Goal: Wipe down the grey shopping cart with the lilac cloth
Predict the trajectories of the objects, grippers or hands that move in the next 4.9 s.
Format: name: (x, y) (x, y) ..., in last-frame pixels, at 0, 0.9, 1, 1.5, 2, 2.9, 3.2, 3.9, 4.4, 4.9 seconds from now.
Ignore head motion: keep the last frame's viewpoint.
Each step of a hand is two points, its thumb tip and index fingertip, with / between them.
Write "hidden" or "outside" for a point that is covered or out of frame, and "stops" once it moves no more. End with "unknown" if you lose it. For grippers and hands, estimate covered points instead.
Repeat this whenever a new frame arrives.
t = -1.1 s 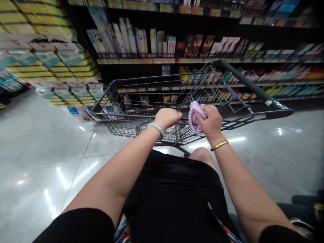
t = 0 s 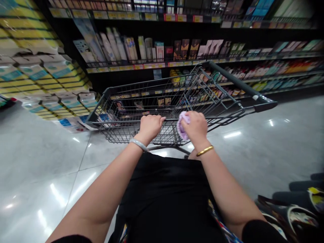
grey wire shopping cart: (175, 106) (183, 105) (183, 106) (187, 103) (187, 104) (188, 103) (190, 104) (194, 105) (199, 104) (202, 104)
lilac cloth: (183, 126) (176, 129) (176, 137) (174, 130) (177, 127) (166, 124) (166, 119) (177, 116) (177, 121) (170, 122)
left hand: (164, 119)/(159, 123) (171, 120)/(167, 122) (173, 120)/(168, 122) (175, 119)/(170, 121) (164, 118)/(161, 121) (162, 119)/(159, 123) (161, 121)/(159, 123) (169, 120)/(167, 122) (160, 123)/(160, 123) (163, 124)/(165, 124)
right hand: (183, 120)/(184, 118) (178, 128)/(178, 125) (176, 132)/(176, 129) (174, 130)/(173, 128) (177, 128)/(175, 126) (165, 124)/(163, 121) (165, 122)/(163, 120) (175, 120)/(173, 116) (177, 122)/(175, 118) (172, 124)/(169, 120)

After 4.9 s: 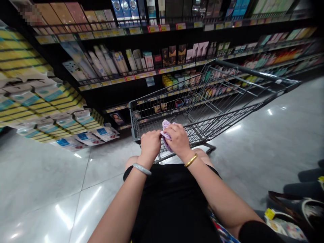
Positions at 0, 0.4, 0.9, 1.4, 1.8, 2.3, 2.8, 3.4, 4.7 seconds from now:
grey wire shopping cart: (196, 110) (196, 111) (196, 112) (196, 112) (194, 111) (189, 112) (189, 111) (189, 111) (191, 110)
lilac cloth: (166, 132) (164, 134) (160, 135) (159, 138) (155, 135) (159, 143) (160, 150) (163, 151) (172, 145)
left hand: (160, 135)/(162, 134) (157, 136)/(157, 138) (157, 139)/(158, 140) (154, 140)/(156, 141) (153, 141)/(155, 141) (151, 142)/(154, 142) (152, 143)/(154, 142) (152, 143)/(155, 142) (153, 142)/(155, 140)
right hand: (168, 134)/(166, 130) (166, 135)/(163, 132) (163, 137)/(160, 134) (161, 141)/(158, 138) (158, 140)/(156, 137) (160, 145)/(157, 142) (159, 152)/(157, 151) (164, 150)/(161, 150) (175, 145)/(171, 144)

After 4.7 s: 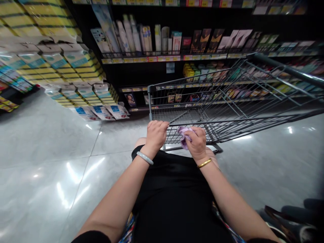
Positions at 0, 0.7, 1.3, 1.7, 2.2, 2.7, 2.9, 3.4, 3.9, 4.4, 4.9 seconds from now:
lilac cloth: (184, 136) (189, 134) (194, 138) (195, 138) (195, 135) (197, 129) (196, 128) (198, 133) (203, 132) (207, 130) (214, 130)
left hand: (166, 127)/(169, 126) (178, 124)/(178, 126) (192, 122)/(187, 124) (191, 121)/(185, 124) (184, 118)/(177, 122) (196, 116)/(189, 118) (196, 118)/(190, 120) (195, 118)/(188, 120) (193, 117)/(186, 120) stops
right hand: (187, 136)/(184, 134) (191, 132)/(188, 130) (195, 134)/(193, 133) (198, 136)/(196, 134) (197, 135)/(194, 133) (198, 127)/(196, 126) (199, 128)/(196, 127) (201, 130)/(199, 128) (206, 130)/(204, 128) (210, 128)/(208, 126) (218, 127)/(217, 125)

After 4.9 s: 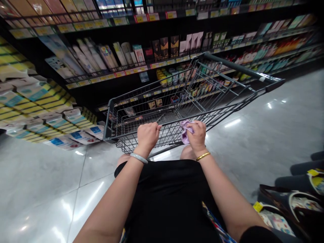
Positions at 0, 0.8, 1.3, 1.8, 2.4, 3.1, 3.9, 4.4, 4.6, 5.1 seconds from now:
lilac cloth: (186, 132) (188, 129) (192, 128) (198, 126) (196, 130) (191, 126) (205, 122) (207, 121) (207, 125) (220, 116)
left hand: (161, 126)/(156, 130) (164, 124)/(160, 127) (188, 118)/(181, 121) (186, 118)/(180, 121) (183, 118)/(177, 121) (183, 119)/(177, 122) (186, 117)/(178, 122) (205, 113)/(196, 117) stops
right hand: (188, 128)/(187, 127) (190, 126)/(189, 124) (195, 124)/(194, 122) (200, 124)/(199, 121) (200, 126)/(199, 124) (193, 125)/(192, 122) (207, 120)/(206, 117) (210, 118)/(209, 116) (211, 120)/(210, 118) (221, 114)/(222, 112)

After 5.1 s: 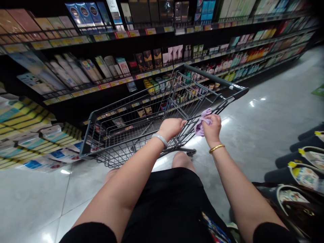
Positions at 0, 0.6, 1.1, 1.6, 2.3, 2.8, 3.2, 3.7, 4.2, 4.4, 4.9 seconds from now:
grey wire shopping cart: (159, 117) (158, 118) (160, 117) (158, 117) (158, 116) (155, 116) (155, 117) (153, 118) (154, 118) (155, 119) (159, 122)
lilac cloth: (202, 123) (187, 136) (179, 137) (175, 138) (161, 150) (153, 150) (148, 152) (143, 158) (139, 156) (141, 157) (143, 158)
left hand: (187, 122)/(180, 126) (178, 125)/(173, 127) (173, 128)/(167, 129) (164, 127)/(159, 133) (147, 132)/(144, 139) (147, 133)/(144, 138) (130, 137)/(128, 144) (121, 144)/(122, 148) (123, 144)/(123, 149) (124, 144)/(124, 149) (133, 147)/(132, 150)
right hand: (203, 121)/(203, 119) (190, 130)/(191, 129) (183, 133)/(183, 131) (177, 134)/(181, 130) (162, 144)/(163, 141) (153, 148)/(151, 145) (150, 150)/(146, 147) (144, 154)/(140, 151) (141, 155)/(136, 153) (143, 155)/(138, 152) (145, 155)/(142, 153)

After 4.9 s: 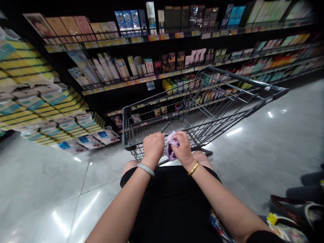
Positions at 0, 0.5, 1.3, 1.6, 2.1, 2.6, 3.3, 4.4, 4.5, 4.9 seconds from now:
grey wire shopping cart: (188, 115) (193, 119) (196, 125) (196, 123) (197, 123) (198, 122) stops
lilac cloth: (172, 146) (182, 149) (181, 163) (174, 169) (172, 128) (172, 150) (168, 149) (171, 157) (172, 159) (170, 161)
left hand: (164, 135)/(160, 138) (177, 139)/(174, 142) (165, 150)/(160, 152) (167, 151)/(163, 153) (172, 153)/(168, 154) (167, 157)/(166, 158) (162, 147)/(160, 152) (166, 150)/(163, 153) stops
right hand: (173, 144)/(171, 140) (183, 149)/(182, 145) (183, 156)/(182, 152) (174, 156)/(174, 154) (171, 129)/(170, 129) (169, 151)/(165, 141) (167, 154)/(163, 149) (170, 161)/(166, 161) (170, 162)/(167, 161) (167, 165)/(165, 165)

